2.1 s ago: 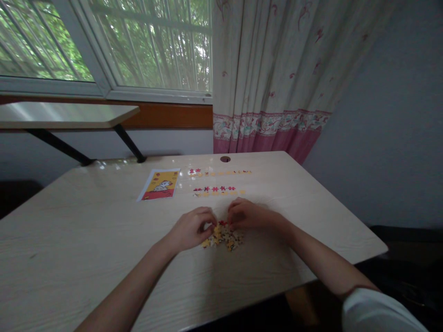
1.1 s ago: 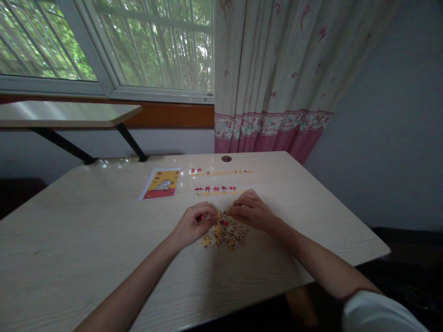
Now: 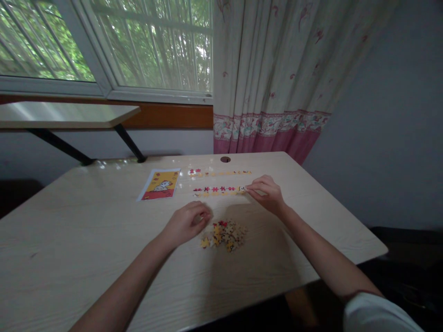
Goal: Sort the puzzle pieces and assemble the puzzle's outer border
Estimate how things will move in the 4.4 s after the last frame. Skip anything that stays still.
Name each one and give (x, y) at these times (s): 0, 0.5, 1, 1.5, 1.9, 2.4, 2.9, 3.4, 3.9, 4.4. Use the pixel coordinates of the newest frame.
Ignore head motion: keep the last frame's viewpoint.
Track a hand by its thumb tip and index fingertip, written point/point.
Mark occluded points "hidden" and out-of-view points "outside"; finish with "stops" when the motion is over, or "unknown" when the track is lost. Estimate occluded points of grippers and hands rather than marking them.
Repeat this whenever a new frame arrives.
white puzzle piece with dark markings: (243, 189) (253, 190) stops
left hand: (210, 216)/(209, 220) (209, 218)/(210, 221) (210, 218)/(209, 222) (210, 218)/(210, 222) (210, 218)/(210, 222) (210, 218)/(209, 222) (210, 218)/(210, 222) (219, 220)/(222, 225) (220, 215)/(220, 218) (220, 216)/(218, 221)
right hand: (247, 190)/(246, 190) (256, 189)/(256, 190) (255, 191)/(255, 191) (254, 191)/(253, 191) (254, 191)/(253, 191) (232, 227)/(227, 217) (228, 228)/(225, 227) (227, 221)/(226, 220) (226, 221)/(221, 220) (227, 217)/(226, 216)

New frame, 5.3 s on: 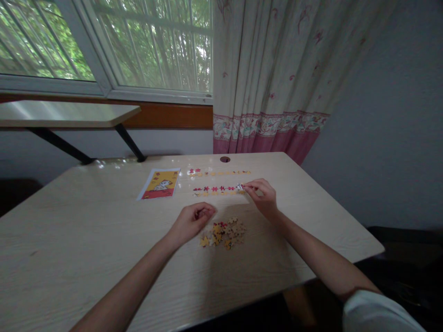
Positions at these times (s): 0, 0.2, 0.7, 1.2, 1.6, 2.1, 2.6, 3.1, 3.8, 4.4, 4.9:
white puzzle piece with black lines: (239, 187) (239, 187) (223, 219) (218, 211) (221, 209) (237, 194) (258, 190) stops
white patterned puzzle piece: hidden hidden hidden hidden hidden hidden hidden hidden (227, 217) (222, 214) (221, 210)
left hand: (213, 213)/(215, 215) (213, 212)/(215, 214) (221, 220)/(220, 225) (215, 209)/(214, 213) (217, 209)/(217, 214) (213, 208)/(214, 212) (213, 209)/(213, 212) (214, 211)/(214, 215) (217, 219)/(221, 220) (216, 218)/(217, 221) (217, 213)/(216, 218)
right hand: (246, 187)/(243, 187) (245, 187)/(244, 187) (226, 219)/(224, 220) (225, 218)/(224, 208) (227, 213)/(225, 207) (240, 197)/(237, 191) (259, 192)/(257, 189) (245, 207)/(242, 205) (231, 216)/(231, 217) (227, 212)/(228, 213) (229, 209)/(229, 210)

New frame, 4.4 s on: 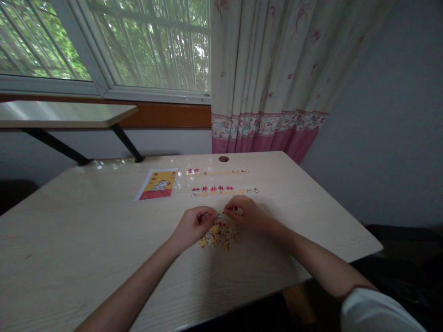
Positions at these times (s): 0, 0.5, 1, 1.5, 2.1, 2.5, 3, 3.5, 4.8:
white patterned puzzle piece: (221, 214) (220, 210) (231, 196) (263, 189) stops
red puzzle piece: hidden hidden hidden hidden hidden hidden (226, 221) (221, 215) (250, 176)
right hand: (226, 212)/(227, 213) (228, 209)/(228, 209) (239, 195)/(238, 194) (266, 189)/(266, 189) (267, 189)/(267, 189) (244, 212)/(241, 208) (230, 219)/(229, 222) (225, 210)/(225, 211) (256, 178)/(254, 178)

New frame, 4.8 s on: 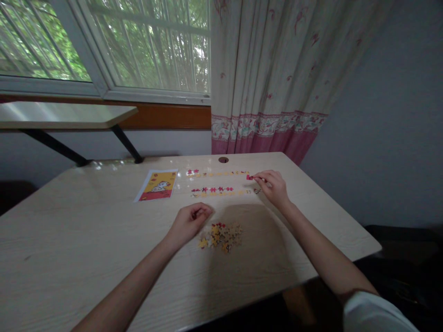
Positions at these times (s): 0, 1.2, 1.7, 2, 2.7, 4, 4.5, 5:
red puzzle piece: (250, 177) (227, 174) (204, 169) stops
white and yellow puzzle piece: hidden hidden hidden hidden hidden (220, 215) (237, 193) (239, 191)
left hand: (210, 212)/(211, 215) (214, 214)/(213, 219) (212, 213)/(213, 218) (211, 214)/(212, 217) (216, 231)/(216, 228) (217, 216)/(216, 220) (211, 217)/(212, 220) (211, 218)/(213, 221)
right hand: (256, 179)/(253, 178) (231, 174)/(230, 174) (208, 168)/(208, 168) (209, 168)/(209, 169) (222, 233)/(221, 228) (226, 214)/(226, 213) (242, 193)/(240, 193) (243, 190)/(243, 190)

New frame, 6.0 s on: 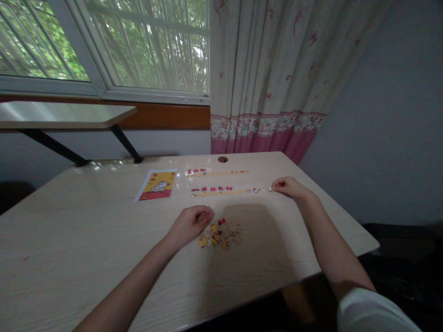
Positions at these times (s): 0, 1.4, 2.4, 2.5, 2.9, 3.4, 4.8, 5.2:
red puzzle piece: (221, 221) (221, 216) (231, 196) (233, 194) (226, 181) (208, 169) stops
left hand: (211, 217)/(213, 221) (215, 221)/(218, 222) (212, 210)/(215, 213) (210, 213)/(213, 215) (206, 216)/(209, 219) (205, 215)/(207, 218) (208, 218)/(207, 219) (206, 217)/(209, 209)
right hand: (273, 189)/(273, 191) (224, 217)/(222, 216) (231, 201)/(231, 194) (235, 198)/(234, 192) (226, 185)/(226, 179) (209, 171)/(211, 169) (217, 216)/(217, 214) (219, 208)/(220, 210)

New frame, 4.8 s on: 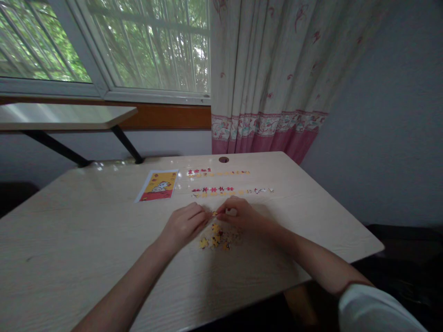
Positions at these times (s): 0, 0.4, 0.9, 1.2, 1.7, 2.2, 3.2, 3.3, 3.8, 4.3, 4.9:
yellow puzzle piece with dark marking: (215, 215) (216, 209) (232, 189) (244, 174) (254, 172) stops
yellow puzzle piece: hidden hidden hidden hidden hidden hidden (216, 214) (216, 216) (215, 217) (235, 190) (233, 193)
left hand: (208, 219)/(208, 220) (207, 217)/(210, 209) (201, 215)/(199, 216) (199, 214)/(194, 216) (199, 216)/(196, 219) (198, 229)/(196, 226) (212, 214)/(217, 213) (213, 215)/(214, 207) (213, 213)/(210, 205) (204, 207)/(203, 208) (206, 212)/(205, 214)
right hand: (218, 217)/(218, 215) (220, 209)/(221, 211) (237, 191)/(236, 189) (247, 177)/(247, 177) (257, 173)/(256, 173) (251, 178)/(250, 179) (220, 219)/(216, 214) (218, 222)/(215, 215) (217, 224)/(215, 217) (236, 195)/(234, 188) (234, 199)/(233, 191)

